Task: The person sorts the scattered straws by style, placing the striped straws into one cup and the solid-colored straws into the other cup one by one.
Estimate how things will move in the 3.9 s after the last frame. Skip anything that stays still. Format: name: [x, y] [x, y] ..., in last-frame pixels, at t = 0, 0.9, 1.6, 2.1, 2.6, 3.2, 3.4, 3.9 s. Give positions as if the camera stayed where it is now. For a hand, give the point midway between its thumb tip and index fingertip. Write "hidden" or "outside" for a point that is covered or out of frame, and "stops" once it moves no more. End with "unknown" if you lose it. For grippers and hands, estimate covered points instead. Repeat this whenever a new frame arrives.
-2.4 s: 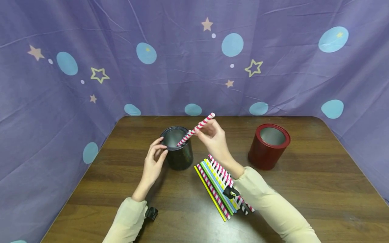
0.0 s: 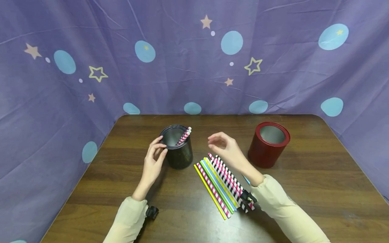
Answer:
right hand: [205, 142] [216, 154] [221, 163] [223, 168] [224, 169] stops

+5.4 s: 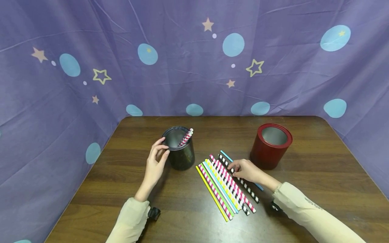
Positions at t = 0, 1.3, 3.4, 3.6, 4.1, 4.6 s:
black and white striped straw: [238, 178] [231, 168] [215, 143] [213, 141] [211, 136] [205, 134]
right hand: [226, 171] [222, 161] [210, 140] [210, 138] [208, 134] [204, 132]

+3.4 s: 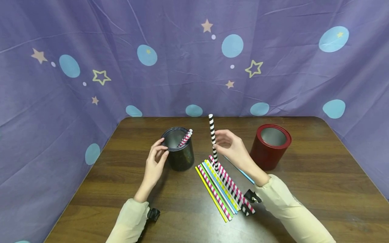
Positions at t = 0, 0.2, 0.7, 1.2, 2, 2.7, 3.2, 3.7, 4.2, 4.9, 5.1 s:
black and white striped straw: [214, 144] [212, 141] [210, 136] [204, 135] [198, 132] [193, 130] [185, 138] stops
right hand: [210, 140] [209, 139] [207, 135] [203, 133] [194, 131] [190, 130] [193, 132] [198, 137] [203, 144] [211, 158] [214, 161]

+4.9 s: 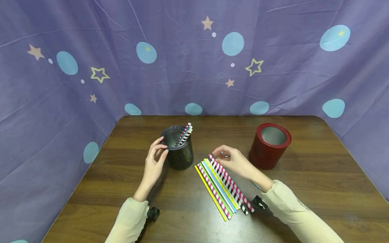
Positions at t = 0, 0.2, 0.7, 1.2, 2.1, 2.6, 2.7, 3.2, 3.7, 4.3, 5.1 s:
right hand: [211, 157] [214, 160] [218, 166] [222, 171] [222, 173] stops

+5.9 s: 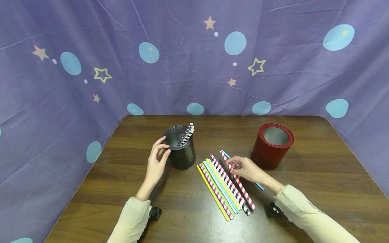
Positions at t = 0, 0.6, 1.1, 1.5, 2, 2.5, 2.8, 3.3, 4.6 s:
red and white striped straw: [237, 179] [231, 172] [226, 166] [223, 160] [219, 153] [216, 147] [215, 143] [212, 136] [199, 129]
right hand: [224, 168] [221, 160] [217, 153] [216, 147] [214, 142] [213, 139] [213, 139] [212, 133] [197, 128]

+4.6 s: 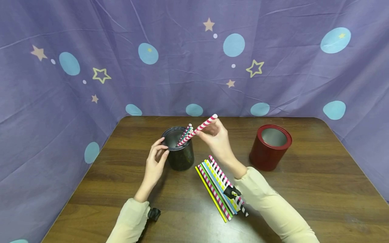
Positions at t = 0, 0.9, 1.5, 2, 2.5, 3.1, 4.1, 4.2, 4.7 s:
red and white striped straw: [198, 130] [183, 137] stops
right hand: [195, 129] [194, 134] [200, 144] [204, 152] [209, 159] [214, 166] [218, 172] stops

